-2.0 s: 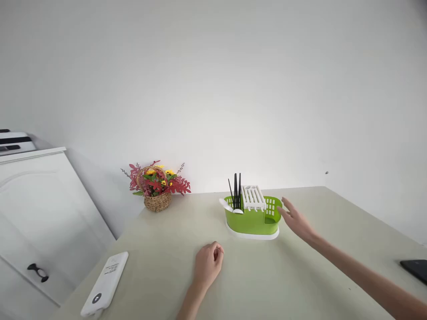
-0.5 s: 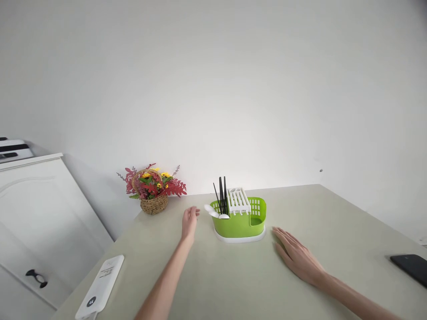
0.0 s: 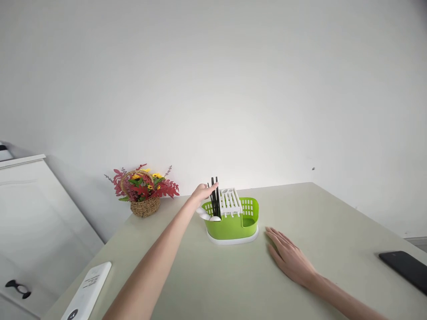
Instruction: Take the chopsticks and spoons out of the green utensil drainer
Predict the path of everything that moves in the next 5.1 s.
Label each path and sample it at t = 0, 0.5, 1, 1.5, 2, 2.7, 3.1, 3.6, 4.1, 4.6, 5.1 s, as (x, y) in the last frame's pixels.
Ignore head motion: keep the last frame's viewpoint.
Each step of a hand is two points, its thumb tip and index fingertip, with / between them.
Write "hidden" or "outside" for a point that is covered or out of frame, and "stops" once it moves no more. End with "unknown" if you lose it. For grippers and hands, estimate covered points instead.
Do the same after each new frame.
bunch of black chopsticks: (215, 199) (217, 199) (200, 196) (162, 213) (145, 272) (148, 284) (140, 273) stops
bunch of white spoons: (207, 217) (207, 217) (207, 217) (207, 217) (207, 217) (207, 217) (207, 217) (207, 217) (207, 217) (215, 221) (217, 220)
left hand: (219, 183)/(212, 190) (221, 183)/(220, 189) (188, 172)/(192, 176) (144, 190)/(147, 191) (161, 224)/(162, 226) (171, 236)/(170, 236) (188, 207)/(197, 206) (208, 206)/(214, 207) (211, 202)/(221, 205) (224, 227)/(222, 213) (226, 222)/(224, 214)

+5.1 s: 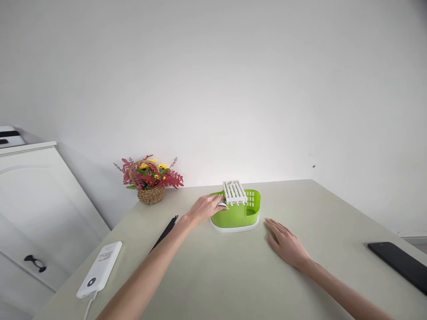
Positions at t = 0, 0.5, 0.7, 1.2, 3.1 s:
bunch of white spoons: (221, 205) (216, 201) (212, 197) (206, 187) (180, 235)
left hand: (228, 208)/(226, 202) (218, 194)/(218, 192) (211, 183)/(208, 187) (200, 175)/(197, 183) (180, 213)/(175, 223)

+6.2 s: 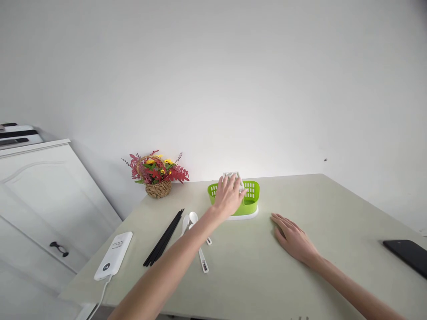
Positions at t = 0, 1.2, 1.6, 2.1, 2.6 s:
green and white utensil drainer: (234, 198) (192, 194) stops
left hand: (245, 190)/(240, 179) (212, 233)/(213, 219) (200, 259)/(196, 238) (194, 257)/(191, 236) (202, 256)/(205, 235)
right hand: (276, 229)/(271, 218) (275, 229)/(270, 219) (275, 231)/(270, 219) (276, 234)/(270, 222) (274, 245)/(268, 225)

